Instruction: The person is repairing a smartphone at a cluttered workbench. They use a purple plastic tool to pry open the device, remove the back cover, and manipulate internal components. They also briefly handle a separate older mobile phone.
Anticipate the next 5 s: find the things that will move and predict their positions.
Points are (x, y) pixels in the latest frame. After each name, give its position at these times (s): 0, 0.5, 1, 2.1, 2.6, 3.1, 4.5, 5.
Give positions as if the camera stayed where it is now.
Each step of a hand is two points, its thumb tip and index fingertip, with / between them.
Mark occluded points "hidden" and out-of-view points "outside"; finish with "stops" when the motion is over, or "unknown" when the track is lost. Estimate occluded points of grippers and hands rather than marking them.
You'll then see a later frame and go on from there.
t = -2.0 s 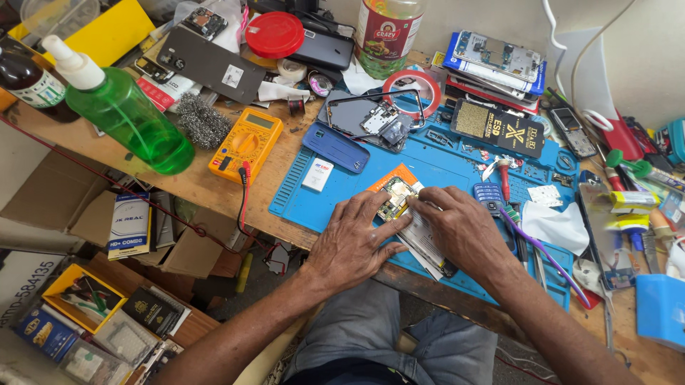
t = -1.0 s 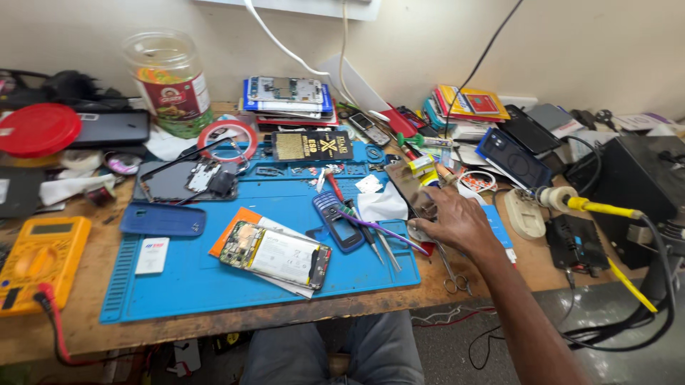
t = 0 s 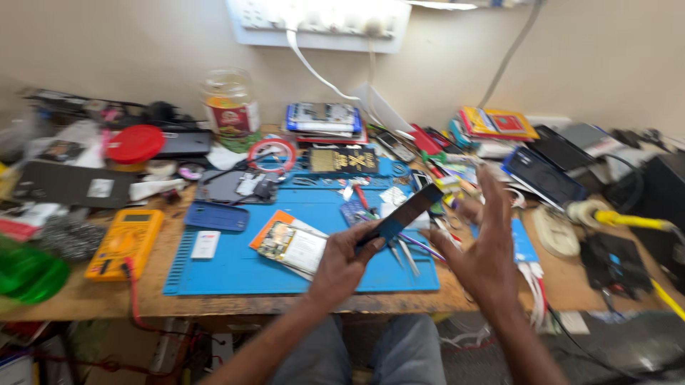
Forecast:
black Vivo display panel: (401, 216) (390, 227) (373, 232) (388, 266) (388, 266) (388, 266) hidden hidden
opened smartphone body with battery: (293, 246) (293, 246) (293, 246) (270, 253) (265, 249) (266, 248) (254, 246) (258, 249)
left hand: (387, 245)/(390, 227) (371, 231)/(359, 198) (320, 206)/(325, 200) (276, 247)/(278, 237) (279, 262)/(280, 247) stops
right hand: (420, 236)/(457, 189) (388, 255)/(392, 212) (372, 265)/(373, 220) (307, 252)/(300, 245) (309, 256)/(301, 249) (311, 259)/(299, 251) (299, 263)/(302, 258) (312, 262)/(299, 252)

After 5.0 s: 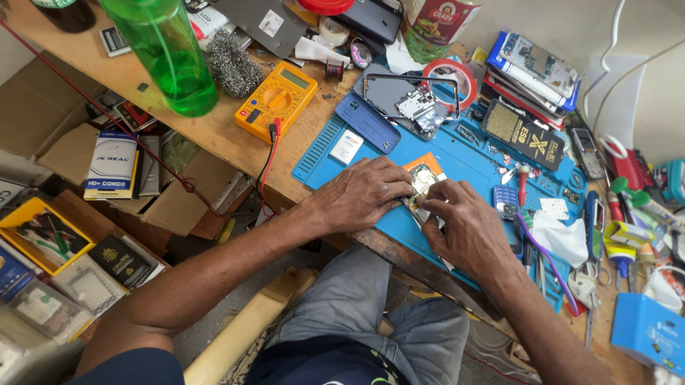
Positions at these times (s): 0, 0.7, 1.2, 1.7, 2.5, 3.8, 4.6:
black Vivo display panel: hidden (468, 241) (484, 269) stops
opened smartphone body with battery: (427, 195) (425, 205) (421, 210) (421, 209) (422, 211) (423, 212) (429, 212)
flat orange and white packet: (425, 163) (418, 235) (428, 244) stops
left hand: (399, 207)/(411, 194) (390, 214)/(426, 176) (392, 220)/(414, 191) (394, 220)/(408, 193) (395, 221)/(409, 195) (394, 220)/(410, 195) (395, 216)/(417, 189)
right hand: (430, 223)/(421, 204) (450, 260)/(475, 210) (443, 205)/(432, 192) (440, 206)/(421, 193) (441, 211)/(421, 196) (441, 212)/(424, 194) (489, 300)/(487, 275)

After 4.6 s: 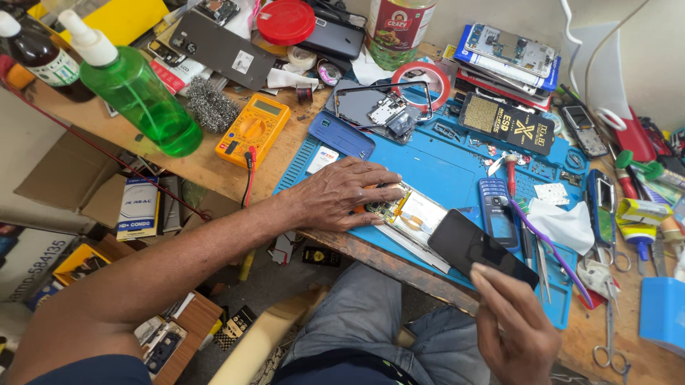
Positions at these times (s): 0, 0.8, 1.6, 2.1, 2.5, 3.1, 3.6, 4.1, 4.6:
blue keypad phone housing: (498, 212) (498, 212) (498, 212) (498, 212) (498, 212) (498, 212) (498, 212) (498, 212) (489, 188)
left hand: (382, 222)/(402, 194) (381, 224)/(395, 195) (387, 226)/(403, 195) (387, 226)/(402, 197) (386, 225)/(402, 196) (386, 225)/(401, 195) (386, 223)/(404, 195) (375, 221)/(398, 193) (396, 244)/(421, 199)
right hand: (488, 299)/(479, 273) (421, 203)/(415, 195) (419, 201)/(416, 194) (420, 199)/(416, 193) (421, 201)/(417, 195) (423, 217)/(422, 210) (485, 203)/(468, 185) (494, 297)/(512, 250) (482, 234)/(472, 213)

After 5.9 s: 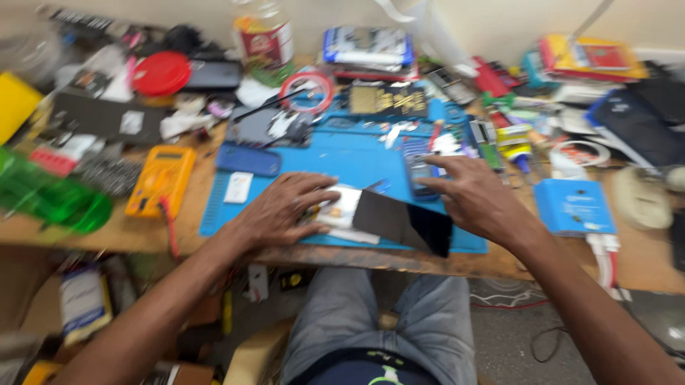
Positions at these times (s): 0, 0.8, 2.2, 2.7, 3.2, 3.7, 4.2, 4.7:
opened smartphone body with battery: (337, 209) (330, 206) (326, 202) stops
flat orange and white packet: (348, 235) (294, 188) stops
left hand: (326, 231)/(337, 194) (312, 243)/(314, 215) (305, 240)/(310, 218) (304, 242)/(310, 218) (302, 241)/(307, 218) (303, 278)/(302, 219) (298, 262)/(302, 219) (297, 265)/(304, 220)
right hand: (437, 207)/(413, 185) (408, 244)/(391, 201) (334, 234)/(340, 232) (333, 233)/(339, 232) (334, 237)/(335, 231) (329, 240)/(333, 238) stops

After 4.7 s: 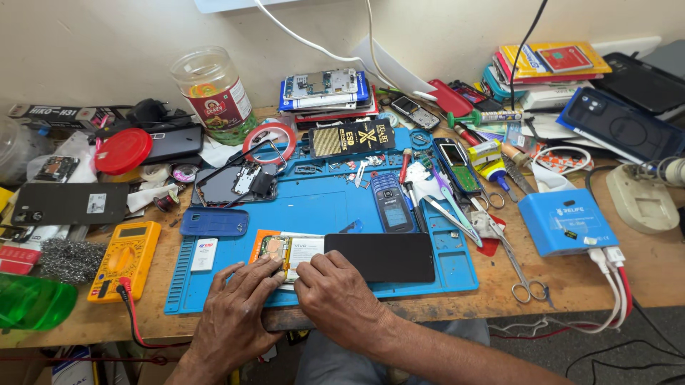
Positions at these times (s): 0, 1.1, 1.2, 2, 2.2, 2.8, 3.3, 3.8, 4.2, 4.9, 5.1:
blue keypad phone housing: (392, 202) (392, 202) (392, 202) (392, 202) (392, 202) (392, 202) (392, 202) (392, 202) (392, 202) (386, 195) (378, 191)
left hand: (283, 327)/(282, 276) (279, 332)/(281, 277) (279, 331)/(279, 277) (187, 250)/(187, 176) (190, 113)/(205, 86) (234, 120)/(248, 111) (273, 130)/(272, 124) (272, 140)/(269, 136) (273, 141)/(267, 138) (286, 140)/(280, 134) (288, 140)/(282, 135)
right hand: (310, 294)/(313, 291) (306, 290)/(311, 289) (306, 302)/(302, 291) (519, 280)/(536, 258) (478, 216)/(478, 193) (549, 116)/(536, 108) (538, 58)/(492, 66) (404, 135)/(402, 135) (473, 89)/(474, 95) (384, 212)/(404, 182) (383, 221)/(398, 183)

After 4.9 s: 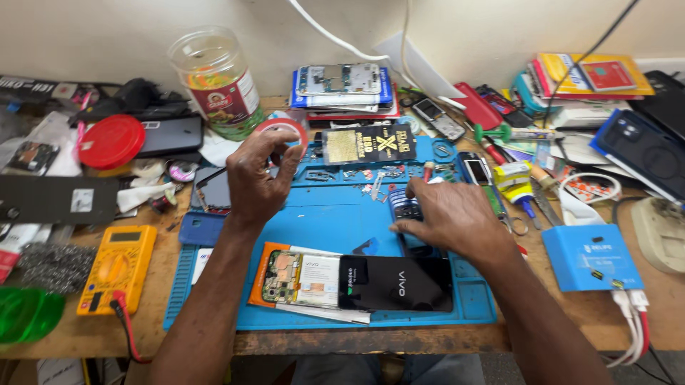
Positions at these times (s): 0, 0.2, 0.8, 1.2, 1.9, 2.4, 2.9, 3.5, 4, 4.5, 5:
blue keypad phone housing: (407, 214) (399, 208) (414, 167) (361, 177) (222, 223) (213, 238) stops
old phone with exposed green board: (482, 182) (482, 182) (482, 182) (482, 182) hidden hidden (479, 185) (473, 173) (363, 143) (357, 157) (361, 151)
metal tweezers: (470, 247) (470, 247) (470, 247) (470, 247) (470, 247) (470, 247) (470, 247) (470, 247) (470, 247) (465, 237) (612, 167)
left hand: (301, 145)/(295, 137) (303, 145)/(297, 138) (321, 157)/(317, 138) (351, 163)/(357, 160) (192, 211)/(192, 206) (236, 200)/(225, 188) (296, 127)/(290, 126) (333, 147)/(325, 142) (354, 159)/(378, 161) (365, 167)/(372, 155) (371, 172)/(379, 150)
right hand: (398, 225)/(421, 195) (396, 234)/(415, 195) (423, 170)/(427, 135) (386, 193)/(373, 183) (395, 175)/(405, 142) (465, 122)/(473, 114) (481, 179)/(500, 161) (469, 199)/(491, 147) (361, 168)/(377, 112) (467, 252)/(470, 225) (537, 191)/(550, 154)

